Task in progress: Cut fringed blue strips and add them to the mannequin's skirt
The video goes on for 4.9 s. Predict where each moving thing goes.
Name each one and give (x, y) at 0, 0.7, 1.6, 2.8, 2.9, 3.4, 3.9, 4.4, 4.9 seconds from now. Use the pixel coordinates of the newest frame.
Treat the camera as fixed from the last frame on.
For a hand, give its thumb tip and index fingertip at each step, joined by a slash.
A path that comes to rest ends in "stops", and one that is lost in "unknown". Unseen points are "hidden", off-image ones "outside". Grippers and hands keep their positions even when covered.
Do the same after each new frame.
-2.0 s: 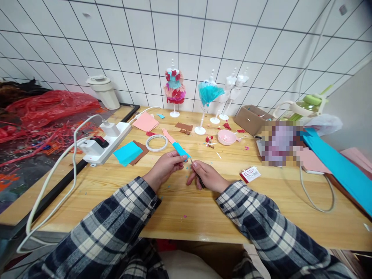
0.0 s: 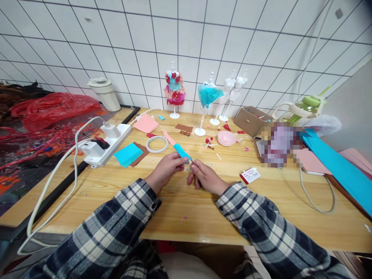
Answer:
blue tissue paper piece with fringed edge: (181, 152) (185, 155) (189, 158) (189, 160) (190, 160) (189, 159) (187, 161) (187, 162) (187, 169)
small black thread snips: (195, 172) (204, 159) (204, 158) (208, 155) (210, 153) (210, 153) (208, 156) (201, 162) (204, 155)
left hand: (190, 160)/(188, 160) (193, 163)/(190, 162) (195, 168)/(190, 158) (187, 164)/(189, 160) (185, 161)/(186, 158) (190, 158)/(189, 156) (192, 161)/(183, 162) (194, 160)/(186, 164) (171, 160)/(182, 158)
right hand: (190, 166)/(191, 172) (194, 161)/(194, 163) (195, 161)/(193, 162) (198, 157)/(201, 160) (200, 156)/(203, 158) (200, 156)/(200, 156) (194, 163)/(201, 153) (190, 169)/(192, 160) (200, 162)/(197, 154)

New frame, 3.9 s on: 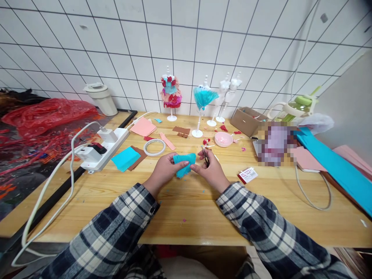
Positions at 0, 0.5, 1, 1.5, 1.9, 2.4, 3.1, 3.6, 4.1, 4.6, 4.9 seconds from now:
blue tissue paper piece with fringed edge: (185, 163) (185, 164) (185, 171) (179, 174) (177, 177) (174, 173) (181, 171) (178, 159) stops
small black thread snips: (206, 157) (199, 164) (201, 157) (200, 158) (200, 160) (198, 158) (203, 158) (198, 158) (192, 166) stops
left hand: (189, 162)/(180, 164) (192, 162)/(184, 166) (169, 163)/(179, 161) (187, 178)/(188, 173) (185, 174)/(186, 170) (183, 163)/(181, 163) (186, 174)/(189, 170) (183, 162)/(183, 159) stops
right hand: (191, 165)/(198, 155) (188, 171)/(190, 162) (197, 164)/(194, 156) unknown

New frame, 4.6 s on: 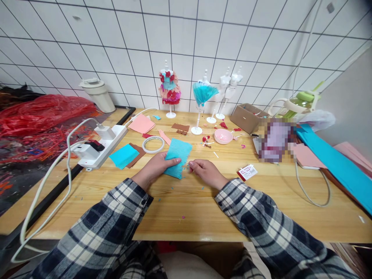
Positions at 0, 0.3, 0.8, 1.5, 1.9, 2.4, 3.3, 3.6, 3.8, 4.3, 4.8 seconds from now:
blue tissue paper piece with fringed edge: (177, 157) (178, 157) (178, 157) (176, 159) (181, 164) (174, 167) (180, 162) (182, 163) (177, 160) stops
small black thread snips: (189, 165) (190, 165) (190, 165) (193, 160) (195, 165) (197, 158) (197, 161) (198, 160) (198, 163) (191, 164) (190, 164)
left hand: (182, 160)/(181, 159) (183, 160)/(182, 159) (183, 160)/(182, 160) (182, 159)/(183, 157) (187, 167)/(187, 164) (183, 161)/(180, 160) (187, 165)/(186, 160) (186, 167)/(188, 164) (183, 162)/(183, 160) stops
right hand: (188, 162)/(190, 173) (188, 163)/(190, 173) (188, 163)/(191, 173) (191, 158)/(189, 170) (184, 173)/(189, 175) (191, 161)/(193, 169) (187, 165)/(192, 170) (189, 162)/(192, 165) (195, 154)/(189, 166) (190, 160)/(189, 173) (190, 160)/(189, 174)

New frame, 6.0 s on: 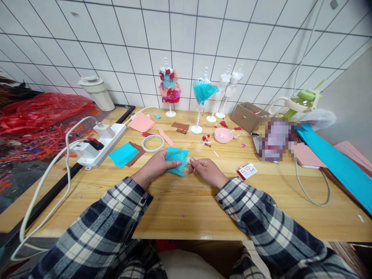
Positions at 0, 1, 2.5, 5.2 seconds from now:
blue tissue paper piece with fringed edge: (177, 160) (177, 161) (178, 162) (145, 138)
small black thread snips: (190, 164) (190, 164) (189, 165) (173, 218)
left hand: (183, 164)/(183, 158) (182, 165)/(185, 158) (182, 166)/(184, 161) (155, 142)/(148, 134)
right hand: (189, 158)/(189, 174) (189, 159)/(189, 177) (188, 161)/(190, 177) (159, 226)/(169, 224)

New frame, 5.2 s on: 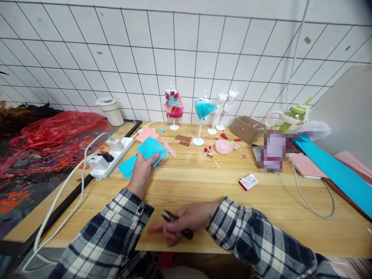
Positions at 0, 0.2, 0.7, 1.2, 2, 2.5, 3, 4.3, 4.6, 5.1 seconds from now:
blue tissue paper piece with fringed edge: (153, 150) (158, 153) (164, 155) (176, 167) (183, 170) (183, 165) (183, 165) (184, 167) stops
small black thread snips: (179, 226) (199, 158) (211, 159) (225, 159) stops
left hand: (162, 154)/(155, 147) (165, 156)/(159, 150) (172, 162)/(167, 152) (182, 172)/(180, 162) (181, 180)/(185, 169) (185, 185)/(185, 186) (184, 182)/(183, 185) stops
right hand: (166, 234)/(175, 234) (193, 163)/(191, 171) (209, 163)/(207, 159) (191, 179)/(189, 166) (190, 191)/(188, 181) (190, 184)/(189, 183) (190, 181)/(190, 183) stops

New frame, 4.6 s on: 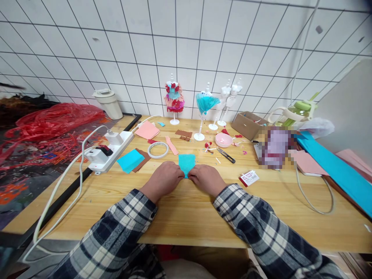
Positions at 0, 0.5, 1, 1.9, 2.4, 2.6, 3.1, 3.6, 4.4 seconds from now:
blue tissue paper piece with fringed edge: (187, 164) (184, 165) (186, 166) (186, 171) (186, 172) (186, 173) (186, 176) (191, 175) (189, 162)
left hand: (183, 176)/(182, 180) (182, 176)/(180, 181) (183, 175)/(182, 179) (182, 175)/(183, 177) (182, 175)/(182, 178) (184, 175)/(183, 180) (182, 176)/(181, 177) (184, 175)/(182, 177) (190, 166)/(190, 162)
right hand: (190, 176)/(190, 178) (189, 176)/(189, 178) (189, 175)/(190, 177) (189, 175)/(190, 178) (189, 175)/(190, 177) (190, 175)/(190, 177) (191, 174)/(191, 176) (187, 176)/(187, 169) (191, 164)/(190, 163)

